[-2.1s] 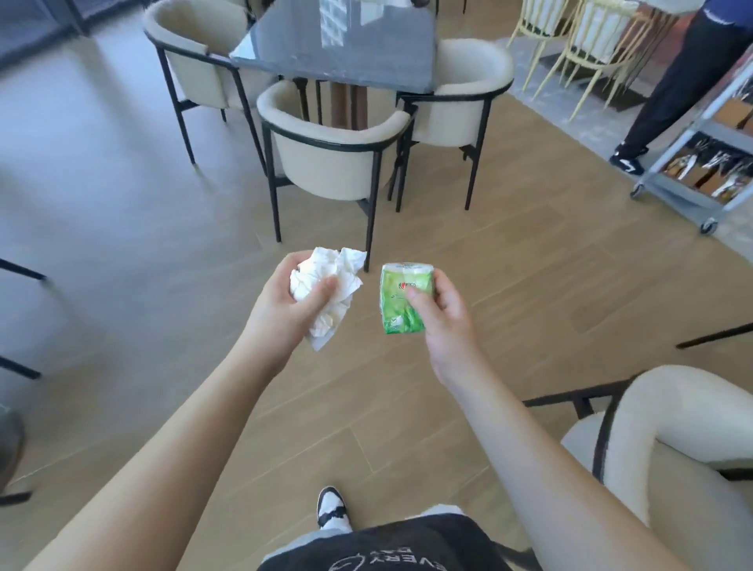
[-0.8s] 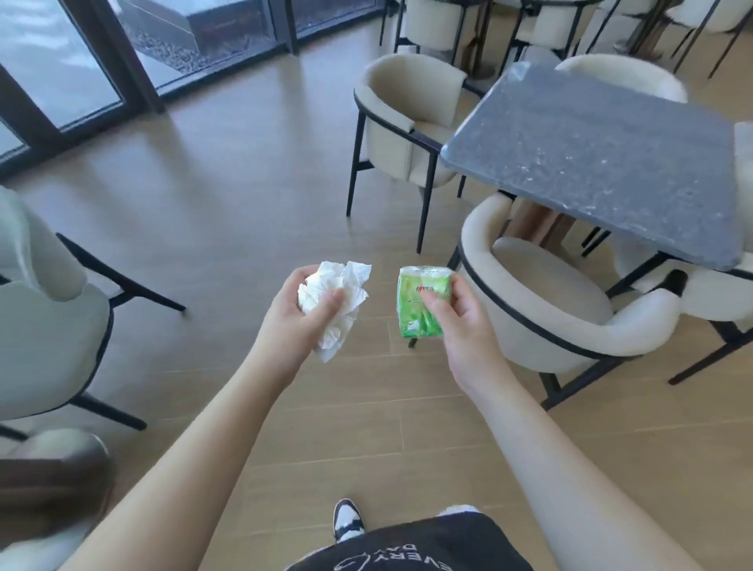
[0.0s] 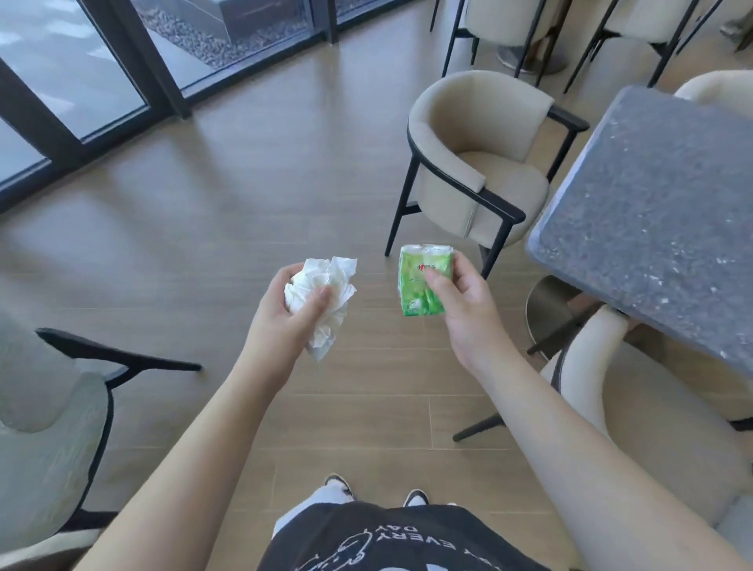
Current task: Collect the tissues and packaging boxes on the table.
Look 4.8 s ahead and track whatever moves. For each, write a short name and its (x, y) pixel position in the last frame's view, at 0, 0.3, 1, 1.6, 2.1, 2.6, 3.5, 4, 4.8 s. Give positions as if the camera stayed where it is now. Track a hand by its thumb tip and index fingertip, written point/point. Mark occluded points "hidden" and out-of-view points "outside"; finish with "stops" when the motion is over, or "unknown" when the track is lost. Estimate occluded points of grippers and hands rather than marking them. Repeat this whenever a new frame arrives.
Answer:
crumpled white tissue: (321, 300) (261, 182) (297, 34) outside outside outside outside outside outside
green tissue packet: (425, 280) (341, 180) (352, 43) (361, 4) outside outside outside outside outside
left hand: (331, 283)/(322, 263) (266, 168)/(263, 160) (302, 21)/(303, 25) outside outside outside outside outside outside
right hand: (424, 269)/(416, 257) (339, 172)/(336, 166) (352, 35)/(350, 30) outside outside outside outside outside outside

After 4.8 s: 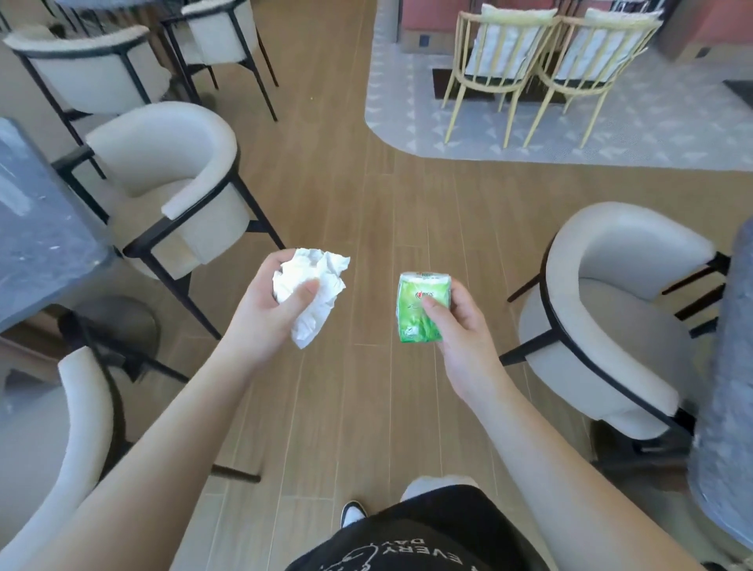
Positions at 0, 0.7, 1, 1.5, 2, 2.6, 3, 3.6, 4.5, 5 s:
crumpled white tissue: (311, 290) (349, 102) (314, 75) (311, 13) outside outside outside outside outside outside
green tissue packet: (424, 307) (409, 104) (372, 75) (356, 24) outside outside outside outside outside outside
left hand: (317, 278)/(313, 258) (354, 90)/(346, 86) (317, 62)/(311, 62) (314, 2)/(311, 4) outside outside outside outside outside outside
right hand: (421, 299)/(417, 281) (408, 97)/(403, 89) (371, 68)/(368, 63) (355, 19)/(353, 15) outside outside outside outside outside outside

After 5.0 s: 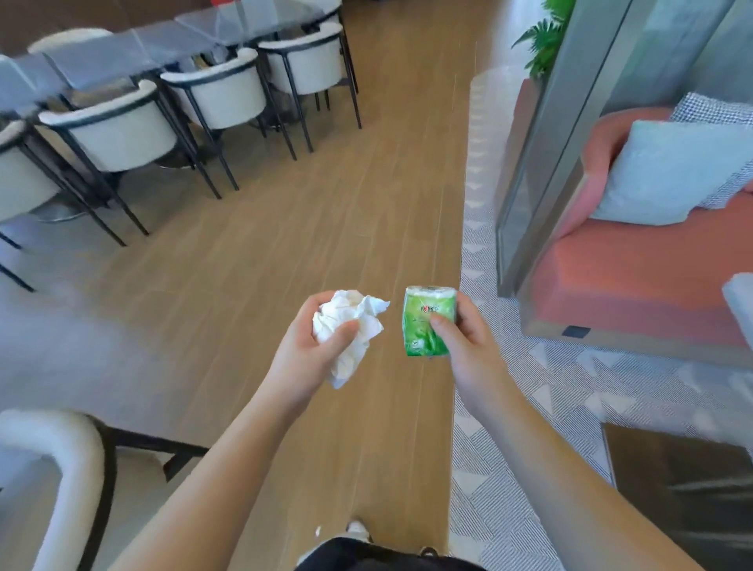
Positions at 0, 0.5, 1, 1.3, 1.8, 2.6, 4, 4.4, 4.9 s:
crumpled white tissue: (348, 330) (322, 172) (370, 103) (394, 70) (391, 46) outside outside outside outside
green tissue packet: (428, 321) (382, 173) (421, 112) (435, 75) (427, 50) (442, 2) outside outside outside
left hand: (353, 324)/(350, 301) (325, 162)/(323, 158) (374, 94)/(371, 94) (397, 63)/(393, 63) (393, 39)/(391, 41) outside outside outside outside
right hand: (430, 316)/(422, 297) (383, 171)/(378, 156) (421, 109)/(420, 101) (436, 72)/(434, 66) (427, 47)/(426, 44) (442, 2)/outside outside outside outside

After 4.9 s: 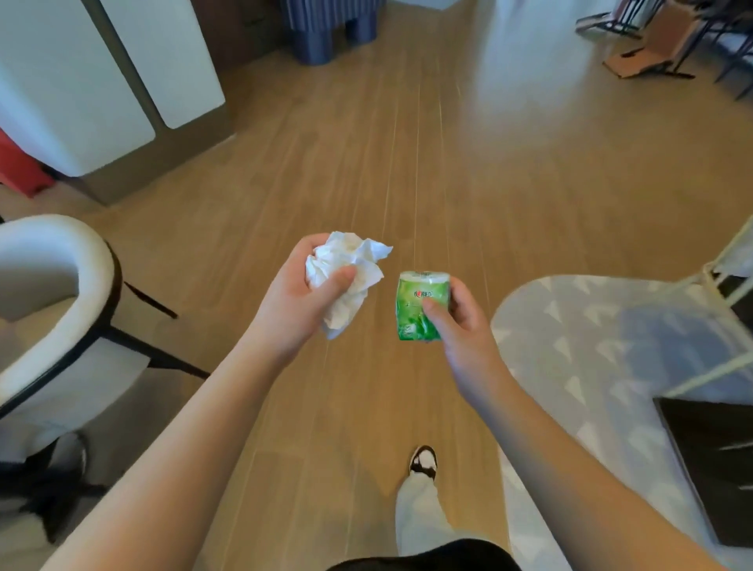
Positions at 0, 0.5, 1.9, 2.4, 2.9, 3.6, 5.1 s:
crumpled white tissue: (345, 276) (394, 113) outside outside outside outside outside
green tissue packet: (421, 306) (443, 139) (420, 4) (411, 1) outside outside outside
left hand: (349, 265)/(346, 244) (398, 103)/(392, 96) outside outside outside outside outside
right hand: (424, 300)/(419, 282) (445, 137)/(438, 125) outside outside outside outside outside

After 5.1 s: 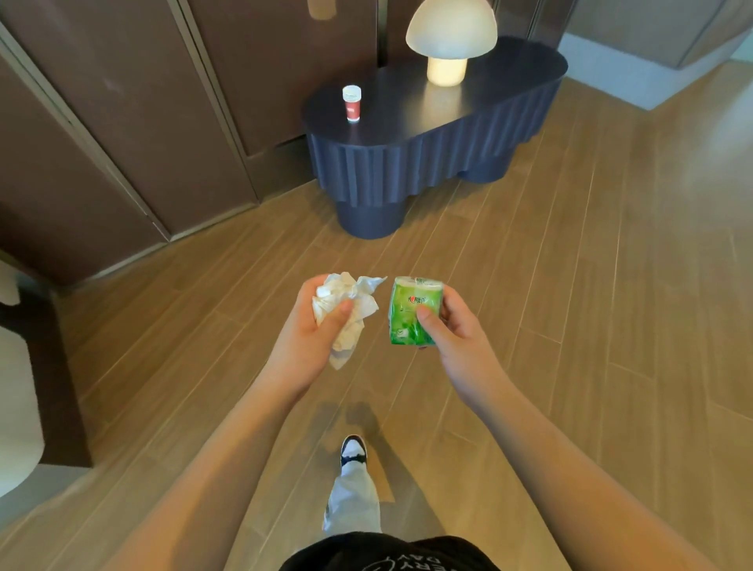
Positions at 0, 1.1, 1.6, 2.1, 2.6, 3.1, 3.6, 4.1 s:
crumpled white tissue: (345, 311) (372, 78) (369, 64) (366, 52) (379, 68) (380, 105) (376, 107) (373, 102)
green tissue packet: (415, 311) (407, 76) (396, 47) (385, 33) (394, 55) (393, 97) (389, 114) (388, 110)
left hand: (348, 298)/(341, 281) (379, 73)/(371, 62) (355, 51)/(365, 54) (357, 50)/(361, 40) (377, 67)/(372, 60) (381, 101)/(372, 103) (376, 110)/(370, 105) (378, 110)/(374, 100)
right hand: (419, 308)/(413, 290) (409, 73)/(408, 67) (399, 44)/(398, 40) (387, 29)/(387, 28) (395, 53)/(395, 50) (394, 93)/(393, 92) (392, 112)/(393, 111) (394, 111)/(392, 108)

